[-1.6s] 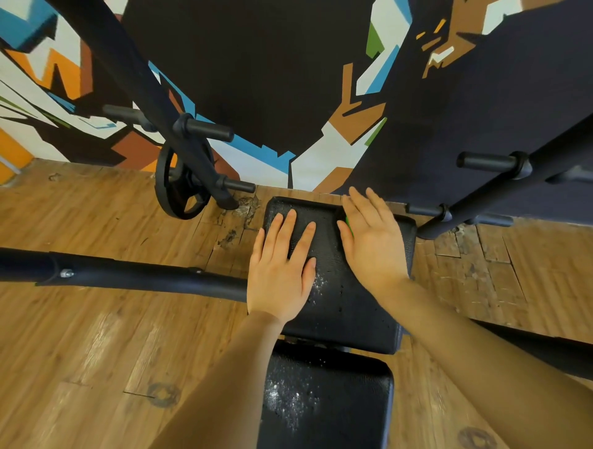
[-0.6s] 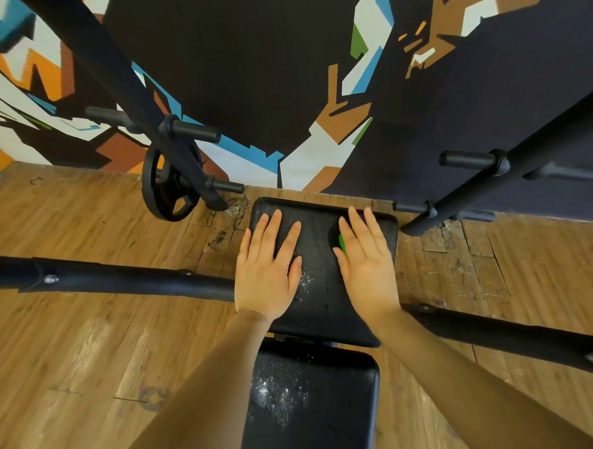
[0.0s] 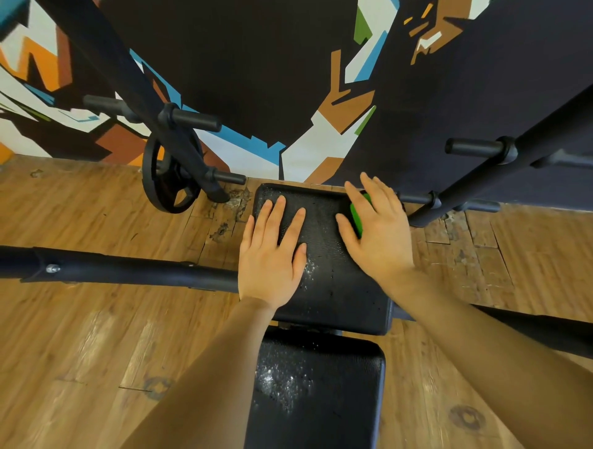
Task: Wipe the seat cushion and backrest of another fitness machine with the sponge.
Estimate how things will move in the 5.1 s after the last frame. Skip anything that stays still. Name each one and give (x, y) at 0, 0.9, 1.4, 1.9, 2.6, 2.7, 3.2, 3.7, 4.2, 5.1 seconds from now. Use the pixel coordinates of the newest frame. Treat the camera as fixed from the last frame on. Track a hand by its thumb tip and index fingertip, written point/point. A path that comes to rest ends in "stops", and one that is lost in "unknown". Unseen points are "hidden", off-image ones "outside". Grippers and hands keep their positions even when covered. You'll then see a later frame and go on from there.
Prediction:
green and black sponge: (363, 214) (365, 214) (368, 243) (384, 209) (385, 239) (385, 241) (334, 208) (332, 266) (336, 249) (348, 266)
left hand: (300, 240)/(296, 209) (299, 239)/(296, 208) (298, 240)/(296, 209) (300, 239)/(296, 209) (300, 239)/(297, 209) (299, 241)/(297, 209) (300, 272)/(294, 238) stops
right hand: (345, 208)/(352, 182) (349, 211)/(351, 191) (353, 245)/(355, 221) (371, 208)/(378, 181) (369, 250)/(378, 223) (369, 249)/(377, 223) (319, 204)/(331, 173) (322, 268)/(333, 238) (327, 253)/(338, 223) (338, 268)/(351, 238)

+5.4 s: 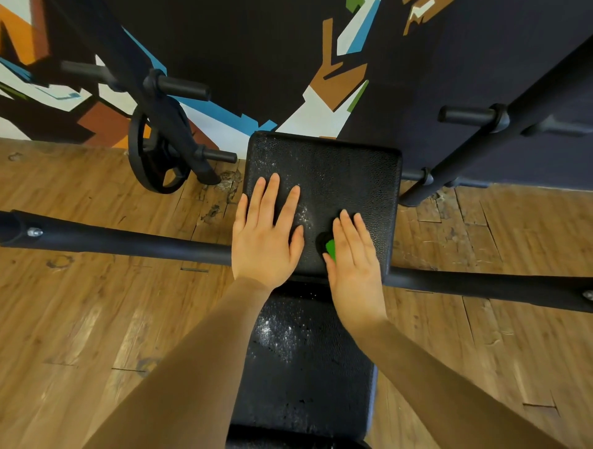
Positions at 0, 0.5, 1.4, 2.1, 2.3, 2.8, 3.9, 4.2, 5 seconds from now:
green and black sponge: (338, 248) (362, 200) (381, 202) (371, 266) (363, 230) (307, 178) (323, 147) (318, 139) (314, 142)
left hand: (295, 223)/(290, 187) (296, 223)/(289, 187) (295, 223)/(290, 188) (295, 223)/(289, 188) (294, 222)/(288, 188) (258, 205)/(253, 174) (342, 144)/(330, 138) (339, 145)/(332, 138) (328, 158)/(331, 137)
right hand: (329, 249)/(340, 219) (353, 202)/(362, 173) (371, 205)/(391, 173) (360, 270)/(375, 235) (349, 232)/(364, 196) (291, 180)/(311, 137) (354, 181)/(363, 155) stops

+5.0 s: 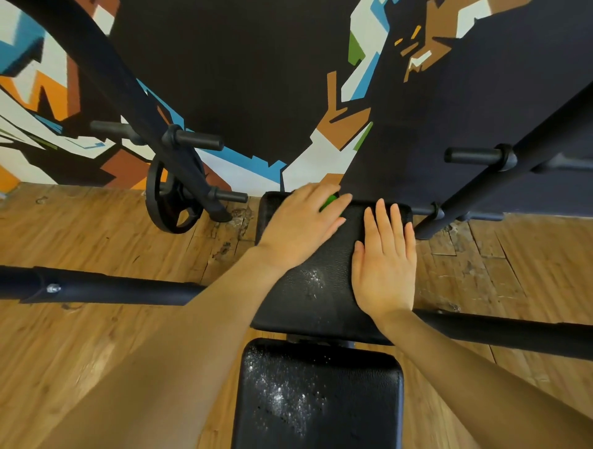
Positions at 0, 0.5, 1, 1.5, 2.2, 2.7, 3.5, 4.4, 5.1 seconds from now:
green and black sponge: (323, 201) (293, 207) (316, 218) (317, 262) (320, 268) (301, 228) (284, 210) (310, 292) (292, 291)
left hand: (338, 216)/(340, 195) (298, 227)/(304, 194) (328, 226)/(320, 199) (326, 264)/(323, 237) (327, 267)/(325, 242) (307, 228)/(306, 205) (299, 213)/(293, 192) (318, 289)/(316, 262) (297, 295)/(299, 272)
right hand: (364, 238)/(374, 211) (363, 238)/(373, 210) (364, 239)/(373, 209) (358, 240)/(364, 209) (354, 240)/(363, 209) (350, 242)/(353, 213) (351, 243)/(355, 214) (353, 243)/(354, 214) (361, 262)/(359, 229)

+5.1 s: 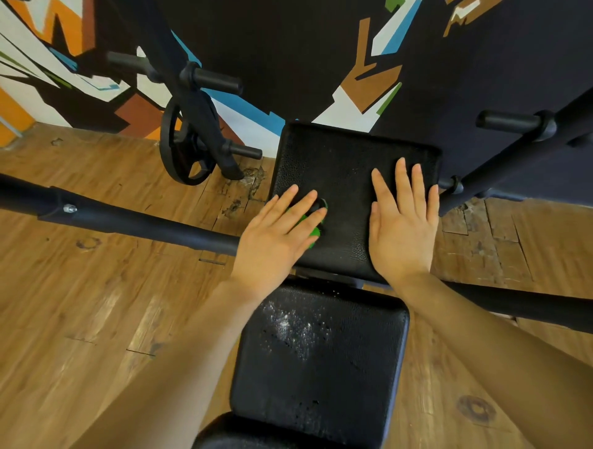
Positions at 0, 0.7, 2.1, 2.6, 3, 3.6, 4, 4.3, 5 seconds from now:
green and black sponge: (307, 225) (320, 233) (268, 194) (289, 127) (285, 146) (286, 160) (277, 196) (269, 229) (307, 297)
left hand: (312, 229)/(316, 207) (325, 242)/(330, 223) (272, 198)/(267, 171) (304, 136)/(299, 102) (295, 161)/(295, 133) (292, 165)/(287, 134) (281, 203)/(280, 173) (276, 237)/(275, 206) (311, 307)/(328, 279)
right hand: (381, 202)/(383, 168) (381, 203)/(382, 170) (382, 205)/(381, 171) (380, 207)/(381, 171) (381, 209)/(380, 172) (370, 204)/(378, 172) (369, 203)/(377, 172) (370, 205)/(377, 175) (363, 308)/(369, 274)

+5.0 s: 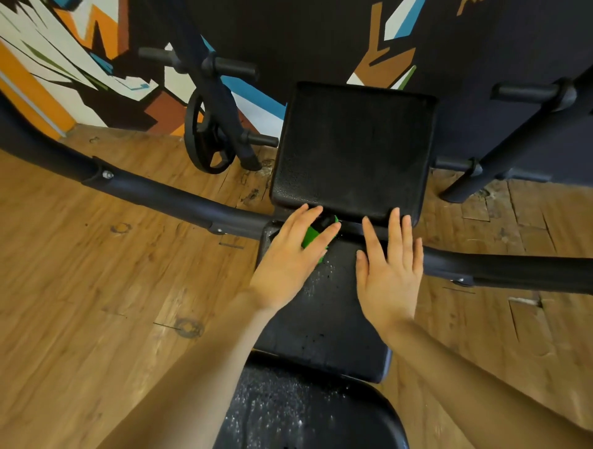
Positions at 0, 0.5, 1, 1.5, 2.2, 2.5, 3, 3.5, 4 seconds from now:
green and black sponge: (313, 239) (302, 233) (296, 234) (285, 233) (307, 238) (280, 242) (306, 235) (304, 284) (314, 260)
left hand: (317, 250)/(332, 221) (304, 243)/(307, 222) (304, 244)/(311, 221) (287, 244)/(294, 223) (315, 250)/(325, 228) (284, 253)/(291, 229) (316, 241)/(320, 219) (315, 295)/(320, 272) (326, 272)/(330, 248)
right hand: (365, 249)/(372, 219) (366, 250)/(370, 220) (367, 251)/(370, 221) (366, 251)/(371, 221) (367, 250)/(370, 220) (367, 250)/(370, 220) (358, 269)/(359, 237) stops

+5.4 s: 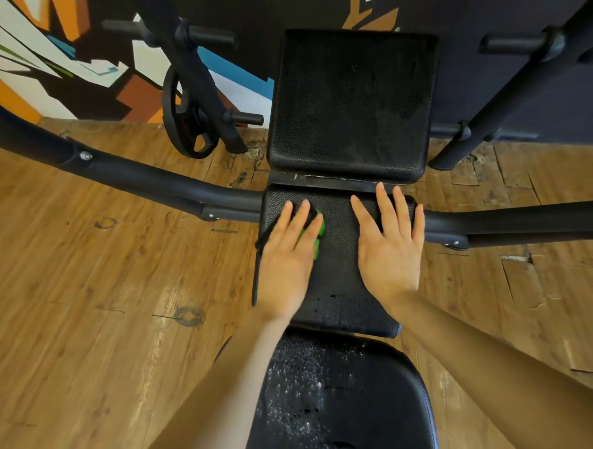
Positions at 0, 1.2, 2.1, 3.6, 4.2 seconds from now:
green and black sponge: (305, 234) (276, 222) (271, 196) (260, 280) (309, 279)
left hand: (310, 242)/(313, 214) (283, 231)/(280, 208) (276, 193)/(262, 178) (273, 279)/(262, 254) (325, 288)/(323, 262)
right hand: (370, 229)/(362, 195) (371, 229)/(361, 195) (371, 228)/(362, 195) (353, 227)/(351, 200) (355, 226)/(350, 200)

